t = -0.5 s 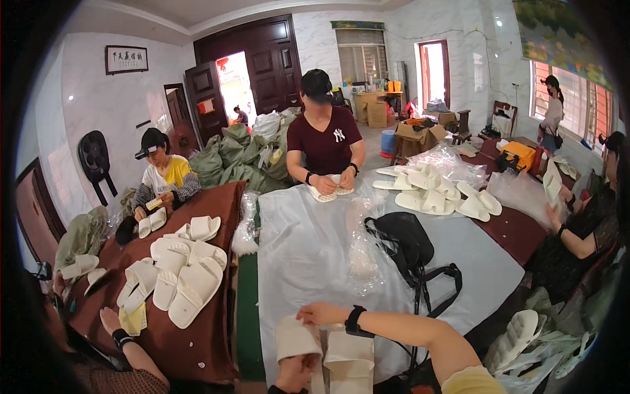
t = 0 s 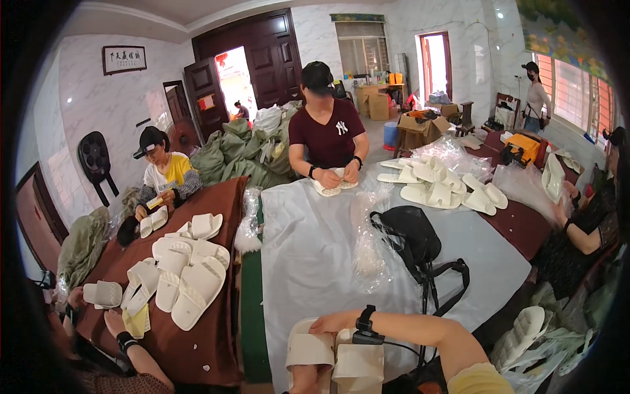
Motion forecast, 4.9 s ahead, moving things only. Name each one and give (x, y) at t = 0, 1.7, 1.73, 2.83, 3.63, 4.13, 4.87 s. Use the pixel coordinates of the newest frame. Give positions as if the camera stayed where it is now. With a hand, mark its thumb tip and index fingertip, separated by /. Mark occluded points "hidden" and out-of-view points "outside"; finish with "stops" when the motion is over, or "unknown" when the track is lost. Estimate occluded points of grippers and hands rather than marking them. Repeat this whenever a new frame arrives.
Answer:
cream slide slipper: (310, 357) (309, 362) (309, 362) (316, 372) stops
thin plastic loop fastener: hidden hidden hidden (310, 319) (331, 348) (331, 344) (341, 340)
left hand: (314, 348)/(319, 344) (314, 349)/(318, 345) (315, 348)/(318, 344) (315, 324)/(315, 324) (317, 349)/(318, 350) (320, 343)/(321, 342) (333, 341)/(333, 336)
right hand: (311, 333)/(311, 338) (310, 332)/(314, 336) (310, 332)/(314, 335) (309, 317)/(307, 315) (349, 334)/(340, 331) (343, 345)/(340, 343) (351, 340)/(352, 336)

